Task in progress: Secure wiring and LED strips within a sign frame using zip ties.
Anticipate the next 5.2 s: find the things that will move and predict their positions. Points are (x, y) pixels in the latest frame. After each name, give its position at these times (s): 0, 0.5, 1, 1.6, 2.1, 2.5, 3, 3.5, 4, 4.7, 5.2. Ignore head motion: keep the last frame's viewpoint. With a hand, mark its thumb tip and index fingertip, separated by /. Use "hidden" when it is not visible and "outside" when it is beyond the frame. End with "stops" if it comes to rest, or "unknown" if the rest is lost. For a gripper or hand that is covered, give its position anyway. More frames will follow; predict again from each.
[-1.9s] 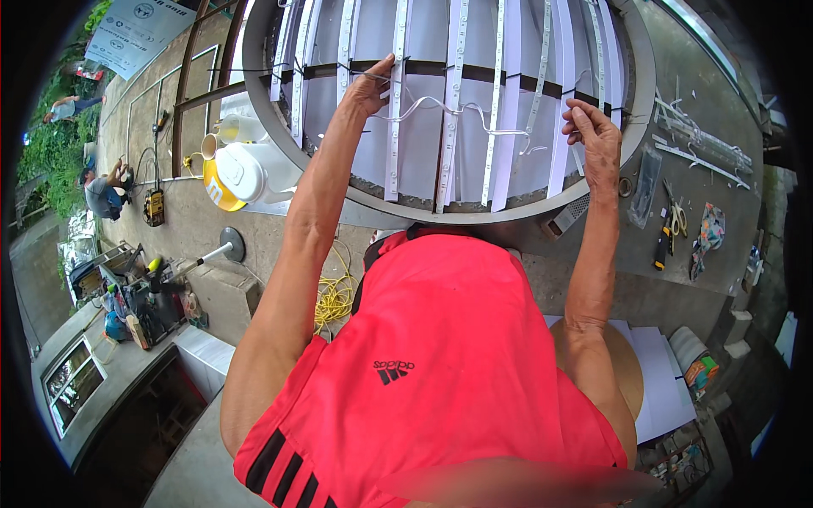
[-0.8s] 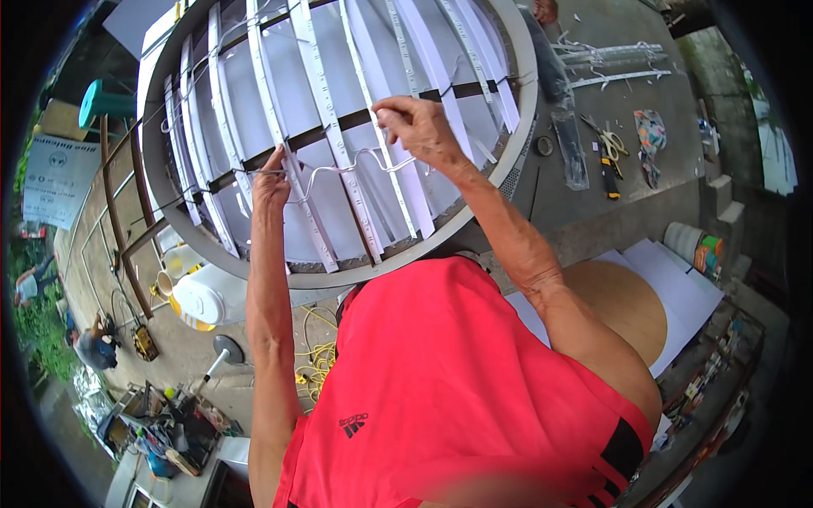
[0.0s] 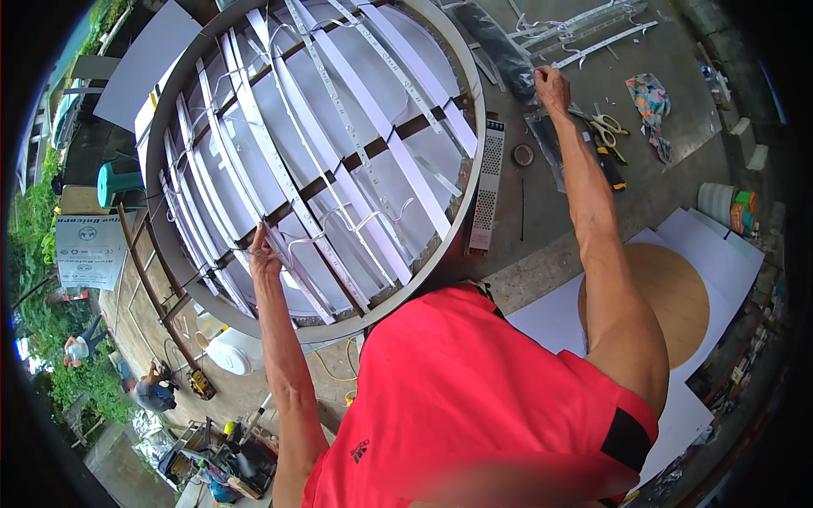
long black zip tie: hidden hidden hidden hidden (566, 132) (555, 179) (461, 211) (261, 181) (258, 179) (220, 215) (194, 214)
right hand: (537, 72)/(537, 70) (529, 77)/(532, 77) (515, 36)/(521, 40) (557, 26)/(560, 31) (569, 187)/(567, 184) (551, 201)/(549, 194) (472, 225)/(467, 219) (348, 181)/(342, 177) (290, 152)/(295, 146) (207, 171)/(207, 168) (172, 162)/(170, 155)

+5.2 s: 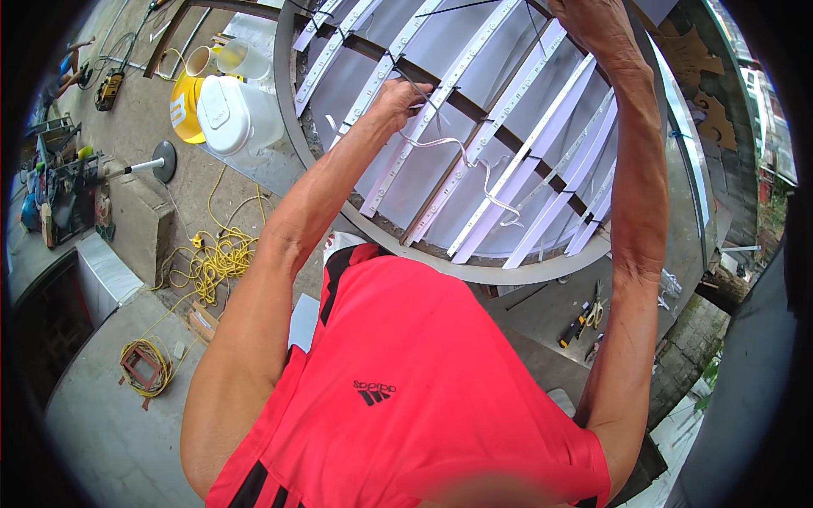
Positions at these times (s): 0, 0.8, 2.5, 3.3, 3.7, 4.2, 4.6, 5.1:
long black zip tie: (462, 6) (453, 32) (434, 104) (448, 89) (446, 76) (447, 75) (449, 66) (434, 59)
left hand: (431, 86)/(429, 87) (433, 86)/(434, 81) (423, 85)/(431, 89) (423, 88)/(428, 92) (433, 99)/(431, 82) (450, 99)/(450, 87) (448, 120)/(448, 115) (439, 133)/(442, 127)
right hand: outside outside (444, 124)/(445, 125) (460, 97)/(455, 101) (454, 79)/(450, 83) (460, 81)/(455, 87) (471, 69)/(471, 64) (448, 35)/(447, 39)

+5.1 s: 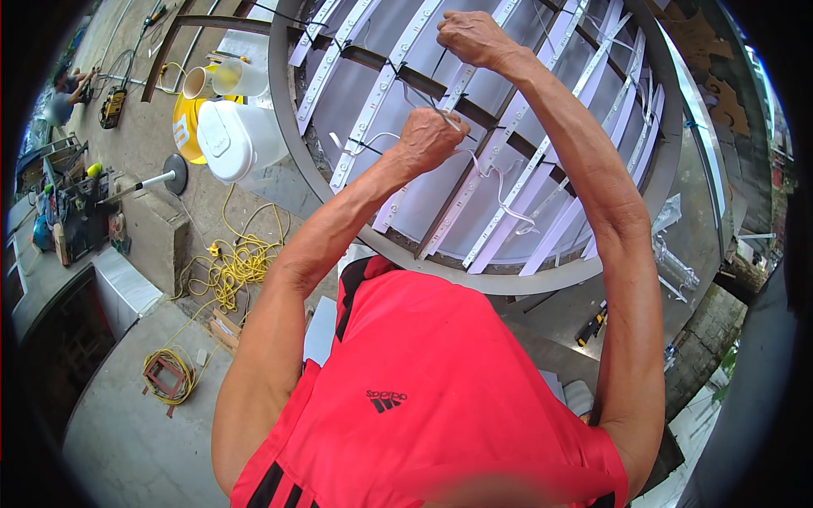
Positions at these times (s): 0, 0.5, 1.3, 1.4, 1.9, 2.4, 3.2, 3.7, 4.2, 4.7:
long black zip tie: (438, 63) (439, 65) (449, 76) (450, 76) (447, 108) (450, 114) (453, 132) (462, 91) (452, 77) (452, 80)
left hand: (449, 140)/(451, 134) (462, 134)/(458, 134) (479, 167)/(447, 135) (485, 166)/(443, 130) (489, 160)/(445, 131) (488, 149)/(449, 134) (440, 152)/(456, 142) (455, 115)/(458, 104) (461, 89)/(457, 84) (460, 79)/(459, 81)
right hand: (451, 36)/(450, 40) (452, 44)/(449, 44) (455, 58)/(464, 56) (452, 55)/(462, 53) (447, 72)/(434, 71) (450, 78)/(440, 76) (461, 58)/(451, 56) (469, 83)/(455, 71) (460, 63)/(452, 53) (459, 69)/(456, 59)

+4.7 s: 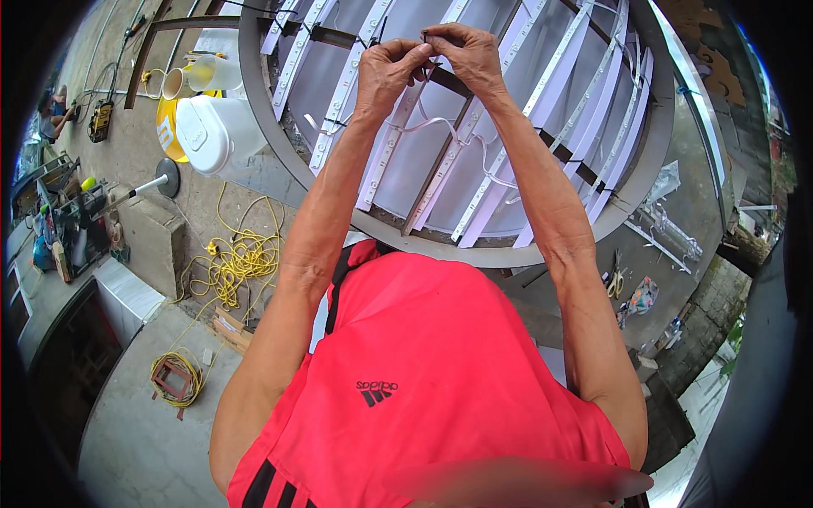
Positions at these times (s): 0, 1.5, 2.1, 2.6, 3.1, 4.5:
long black zip tie: (424, 51) (430, 45) (430, 45) (434, 46) (440, 36) (441, 81)
left hand: (431, 48)/(432, 50) (430, 45)/(432, 51) (428, 42)/(427, 43) (435, 48)/(432, 45) (439, 58)/(431, 51) (425, 76)/(394, 72)
right hand: (431, 39)/(426, 30) (436, 41)/(436, 36) (435, 47)/(438, 43) (436, 39)/(437, 35) (447, 12)/(451, 10) (447, 81)/(444, 79)

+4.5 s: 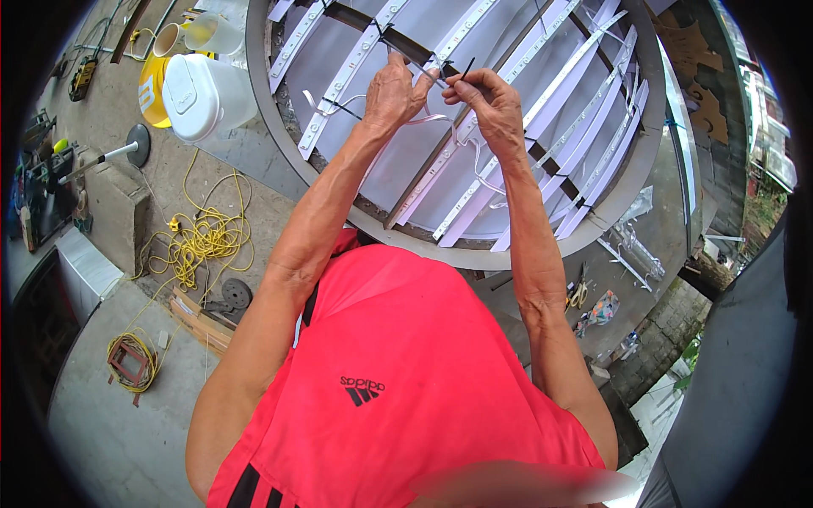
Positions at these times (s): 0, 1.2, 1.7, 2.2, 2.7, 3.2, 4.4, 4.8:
long black zip tie: (447, 79) (451, 87) (450, 74) (444, 74) (438, 70) (432, 65) stops
short black zip tie: (502, 283) (502, 283) (502, 283) (502, 283) (502, 283) (502, 283) (420, 184) (410, 186)
left hand: (432, 71)/(399, 62) (438, 75)/(404, 65) (436, 83)/(436, 63) (441, 77)/(441, 73) (387, 114)/(384, 91) (354, 154)/(336, 133) (369, 135)/(365, 142) (373, 133)/(369, 138)
right hand: (458, 80)/(454, 78) (475, 97)/(472, 98) (483, 84)/(475, 82) (473, 83)/(463, 85) (529, 138)/(527, 120) (556, 282)/(556, 280) (432, 198)/(425, 188) (419, 189)/(415, 177)

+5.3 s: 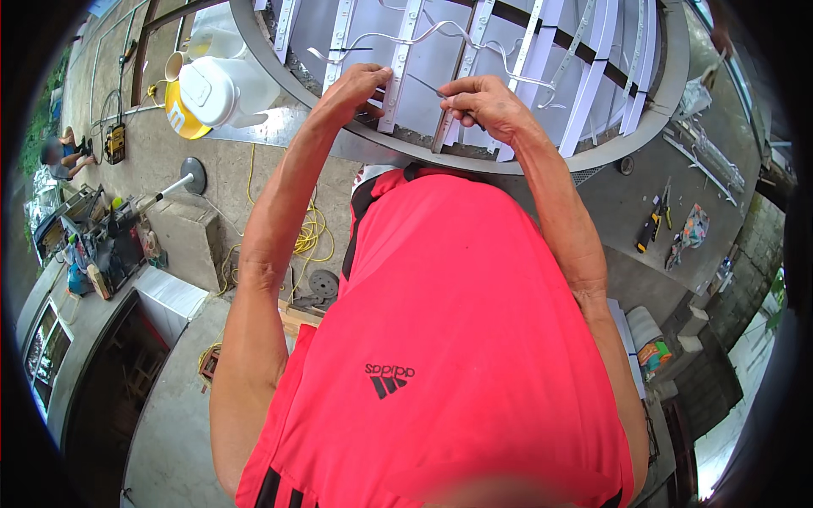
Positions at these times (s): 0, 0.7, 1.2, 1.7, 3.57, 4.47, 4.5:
short black zip tie: (434, 90) (436, 84) (405, 81) (404, 85) (391, 77) (395, 69) (394, 67)
right hand: (451, 101)/(444, 95) (450, 92)/(444, 93) (414, 89)/(411, 97) (411, 87)/(409, 93) (405, 82)/(402, 81) (406, 69)/(401, 66) (406, 68)/(400, 66)

